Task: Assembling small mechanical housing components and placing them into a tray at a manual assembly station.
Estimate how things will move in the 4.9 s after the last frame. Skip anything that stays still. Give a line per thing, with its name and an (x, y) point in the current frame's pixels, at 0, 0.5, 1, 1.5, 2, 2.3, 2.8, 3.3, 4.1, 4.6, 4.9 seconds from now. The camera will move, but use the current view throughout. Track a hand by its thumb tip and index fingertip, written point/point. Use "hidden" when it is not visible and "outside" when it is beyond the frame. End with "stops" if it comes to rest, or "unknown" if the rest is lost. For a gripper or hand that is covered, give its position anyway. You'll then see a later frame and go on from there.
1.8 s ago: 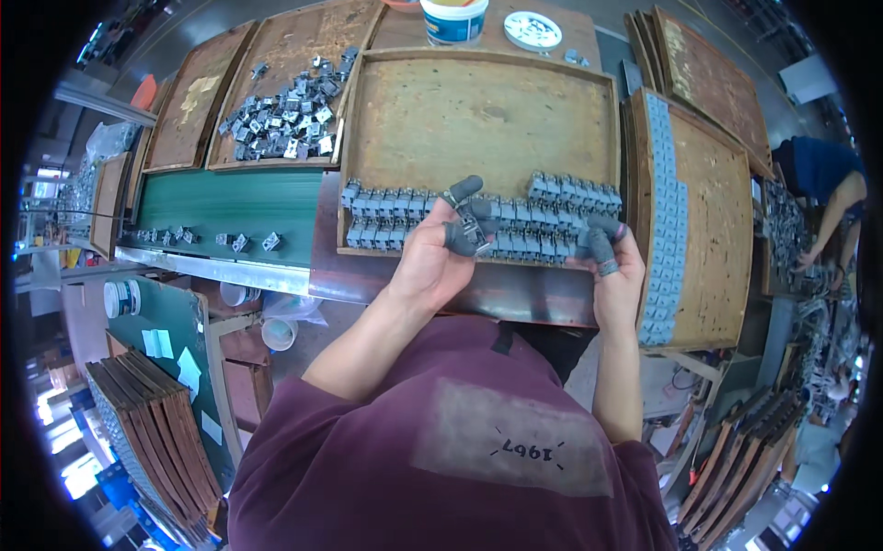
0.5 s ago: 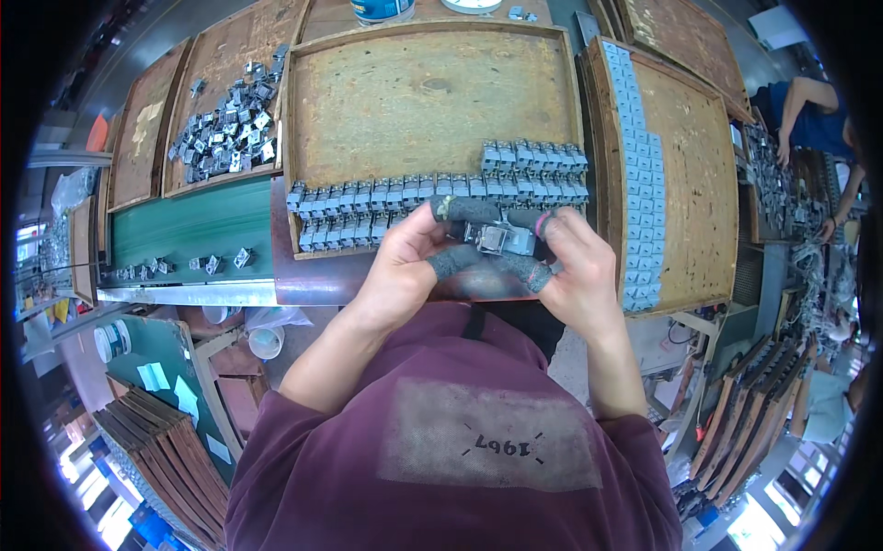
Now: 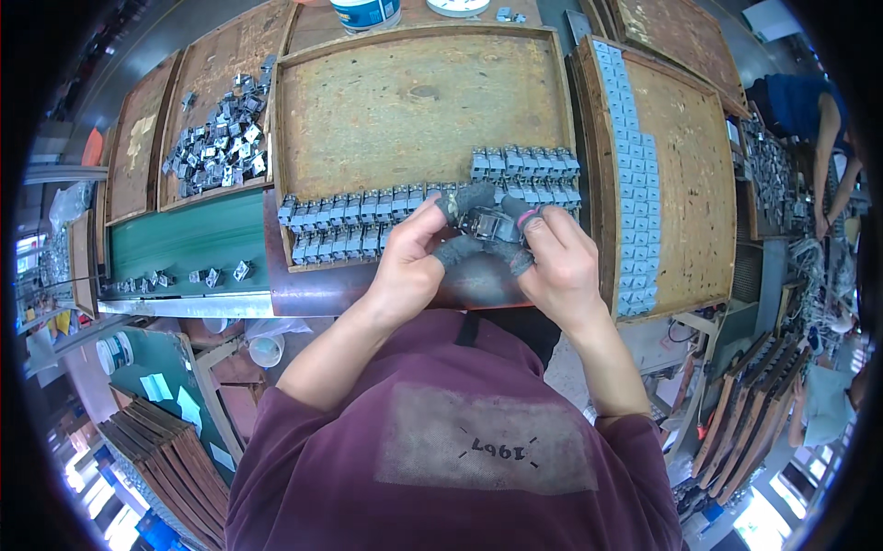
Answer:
metal latch housing: (481, 225) (489, 208) (492, 210) (491, 203) (490, 204) (509, 220) (452, 150) (463, 156) stops
grey plastic cover: (508, 230) (509, 215) (514, 218) (519, 214) (504, 219) (479, 190) (452, 160) (464, 164) stops
metal latch housing: (243, 270) (243, 270) (243, 270) (243, 270) (243, 270) (243, 270) (243, 270) (243, 270) (282, 228) (429, 258) (453, 243)
grey plastic cover: hidden hidden hidden hidden hidden hidden hidden (684, 137) (512, 202) (476, 255) (484, 246)
left hand: (472, 247)/(482, 200) (462, 242)/(491, 185) (481, 231)/(498, 190) (478, 228)/(491, 185) (501, 237)/(501, 167) (514, 252)/(517, 186) (437, 171)/(453, 147) (360, 189)/(352, 170) (281, 247)/(273, 217) (428, 279)/(427, 218) (455, 264)/(457, 218)
right hand: (520, 245)/(521, 223) (515, 236)/(519, 208) (526, 245)/(526, 212) (530, 240)/(532, 215) (496, 231)/(523, 192) (492, 246)/(504, 211) (648, 140)/(651, 141) (683, 124)/(685, 121) (513, 202)/(513, 173) (474, 271)/(485, 234) (491, 261)/(497, 235)

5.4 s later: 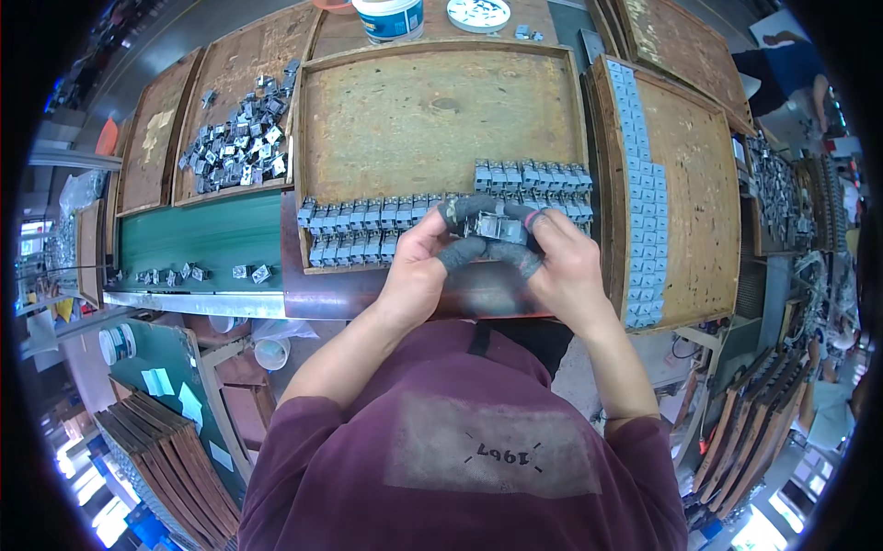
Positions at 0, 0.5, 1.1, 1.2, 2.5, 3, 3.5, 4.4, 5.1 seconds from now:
metal latch housing: (484, 226) (501, 225) (508, 229) (512, 230) (514, 214) (526, 246) (443, 159) (463, 170) (463, 170)
grey plastic cover: (509, 230) (516, 235) (534, 233) (538, 236) (527, 225) (487, 195) (451, 170) (463, 177) (463, 177)
metal latch housing: hidden hidden hidden hidden hidden hidden hidden (253, 269) (389, 237)
grey plastic cover: hidden hidden hidden hidden hidden hidden hidden (645, 168) (474, 244)
left hand: (479, 248)/(487, 210) (509, 250)/(506, 192) (500, 243)/(509, 208) (504, 247)/(514, 213) (504, 233)/(514, 179) (536, 276)/(545, 221) (443, 183)/(449, 147) (261, 267)/(247, 268) (402, 256)/(398, 206)
right hand: (521, 251)/(522, 224) (509, 246)/(528, 221) (525, 249)/(548, 227) (532, 257)/(550, 233) (528, 243)/(536, 214) (517, 280)/(534, 252) (660, 166)/(660, 163) (640, 164)/(643, 157) (468, 264)/(472, 217)

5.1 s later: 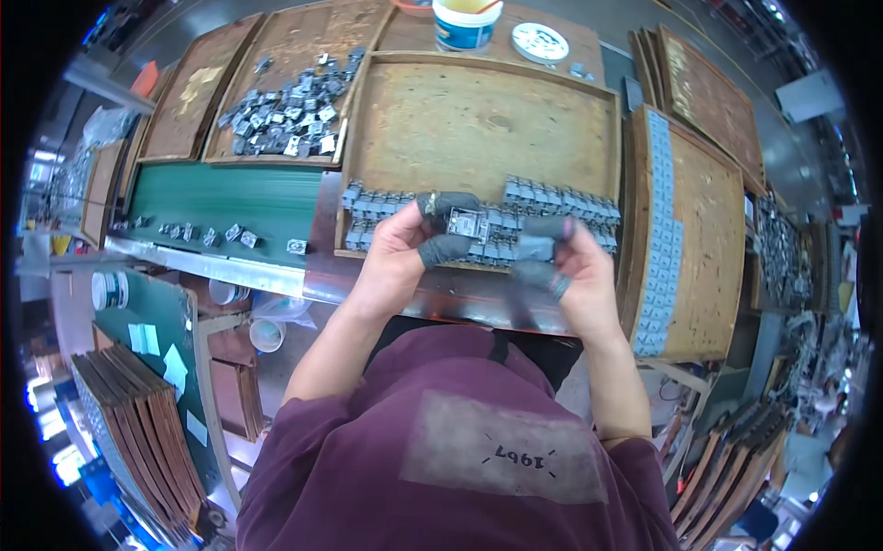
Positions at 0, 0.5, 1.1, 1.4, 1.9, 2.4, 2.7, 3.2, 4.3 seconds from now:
metal latch housing: (466, 223) (529, 257) (541, 270) (551, 263) (470, 170) (499, 183) stops
grey plastic cover: (535, 247) (549, 262) (507, 216) (491, 199) (470, 178) (498, 190) stops
grey plastic cover: hidden hidden hidden hidden hidden (683, 225) (620, 216) (536, 243) (535, 248)
left hand: (463, 247)/(466, 201) (516, 276)/(538, 241) (543, 298)/(555, 238) (551, 295)/(561, 239) (454, 184)/(476, 164) (479, 194)/(498, 162) (583, 241)/(594, 201) (520, 269)/(531, 228) (444, 260)/(443, 217)
right hand: (520, 267)/(530, 226) (550, 273)/(563, 253) (526, 297)/(540, 278) (529, 285)/(547, 278) (679, 228)/(682, 229) (686, 225)/(693, 225) (628, 228)/(641, 223) (550, 240)/(555, 217) (531, 266)/(541, 236)

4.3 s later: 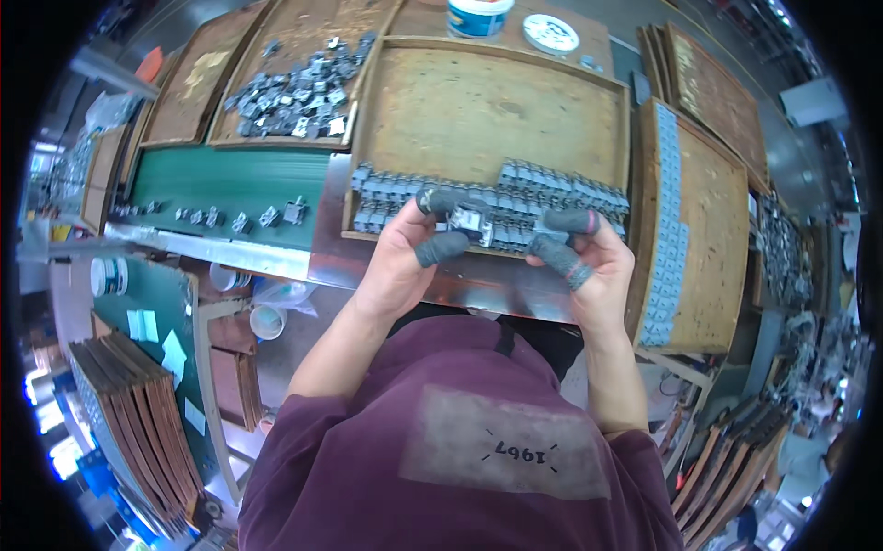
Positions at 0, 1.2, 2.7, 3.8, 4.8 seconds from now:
metal latch housing: (470, 222) (536, 243) (497, 166) stops
grey plastic cover: (549, 229) (543, 259) (496, 172) stops
metal latch housing: hidden hidden (291, 219) (530, 237) (466, 147)
grey plastic cover: hidden hidden (677, 213) (543, 241) (464, 158)
left hand: (459, 238)/(458, 195) (545, 282)/(558, 206) (280, 218)/(273, 221) (520, 263)/(535, 211) (452, 167)/(462, 142)
right hand: (546, 245)/(556, 216) (523, 283)/(541, 255) (677, 212)/(681, 195) (548, 253)/(556, 232) (691, 242)/(695, 244)

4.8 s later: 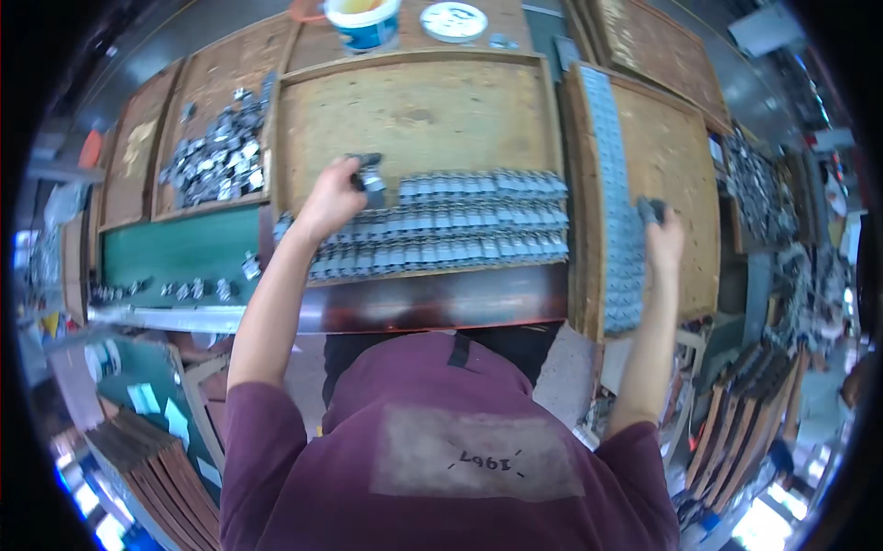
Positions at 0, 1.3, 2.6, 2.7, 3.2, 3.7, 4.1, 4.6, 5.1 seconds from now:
metal latch housing: (368, 176) (390, 186) stops
grey plastic cover: (373, 186) (391, 194) stops
metal latch housing: (252, 266) (245, 236) (414, 271) (421, 263) (381, 210) (354, 175) (376, 191) stops
grey plastic cover: hidden (544, 199) (431, 270) (434, 264) (388, 215) (358, 183) (376, 200) stops
metal latch housing: hidden hidden (242, 292) (242, 292) (242, 292) (242, 292) (242, 292) (247, 285) (324, 287)
grey plastic cover: hidden hidden hidden hidden hidden hidden hidden (612, 197) (439, 289)
left hand: (366, 196)/(372, 166) (227, 230)/(239, 219) (412, 303)/(418, 250) (428, 304)/(419, 240) (461, 314)/(457, 253) (349, 191)/(358, 161) (368, 210)/(379, 179) (255, 295)/(248, 283) (352, 293)/(347, 239)
right hand: (646, 205)/(652, 204) (549, 204)/(556, 171) (455, 276)/(449, 253) (453, 276)/(451, 251) (437, 314)/(457, 291) (650, 221)/(654, 220) (650, 215)/(647, 216) (616, 194)/(616, 177) (439, 299)/(450, 270)

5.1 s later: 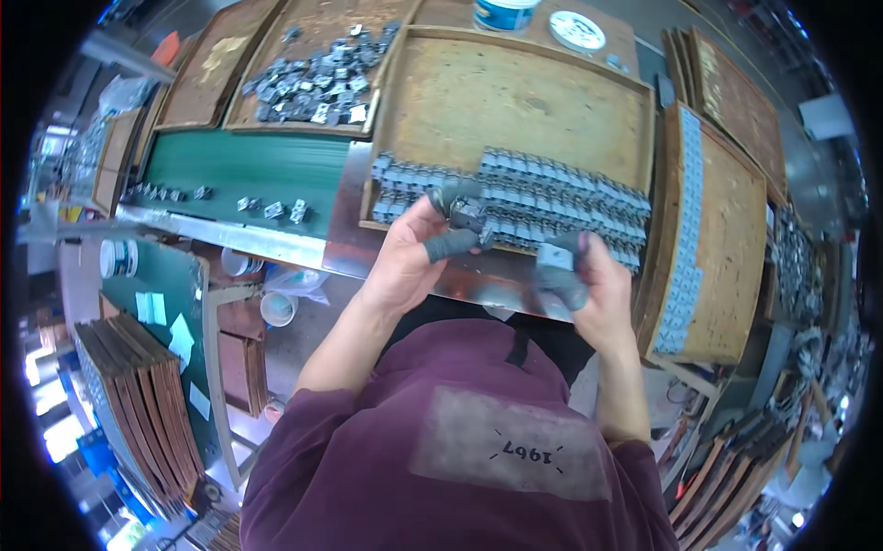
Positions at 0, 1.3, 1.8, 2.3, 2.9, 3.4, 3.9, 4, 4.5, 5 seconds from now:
metal latch housing: (468, 215) (562, 264) (472, 148) stops
grey plastic cover: (555, 258) hidden (469, 156) stops
metal latch housing: hidden hidden hidden (321, 214) (363, 174) (520, 238) (532, 237) (528, 239) (541, 261) (448, 143)
grey plastic cover: hidden hidden hidden (726, 281) (597, 231) (541, 247) (540, 246) (536, 251) (485, 193) (446, 154)
left hand: (467, 238)/(470, 187) (539, 281)/(566, 240) (453, 160)/(468, 151) (376, 174)/(380, 146) (354, 192)/(358, 164) (518, 261)/(535, 219) (525, 276)/(540, 208) (527, 259)/(539, 193) (540, 280)/(564, 233) (435, 152)/(449, 141)
right hand: (542, 270)/(557, 247) (545, 293)/(561, 277) (695, 265)/(695, 266) (732, 278)/(733, 268) (587, 239)/(592, 214) (551, 259)/(558, 234) (557, 259)/(564, 236) (544, 266)/(561, 241) (541, 282)/(558, 270) (698, 274)/(698, 272)

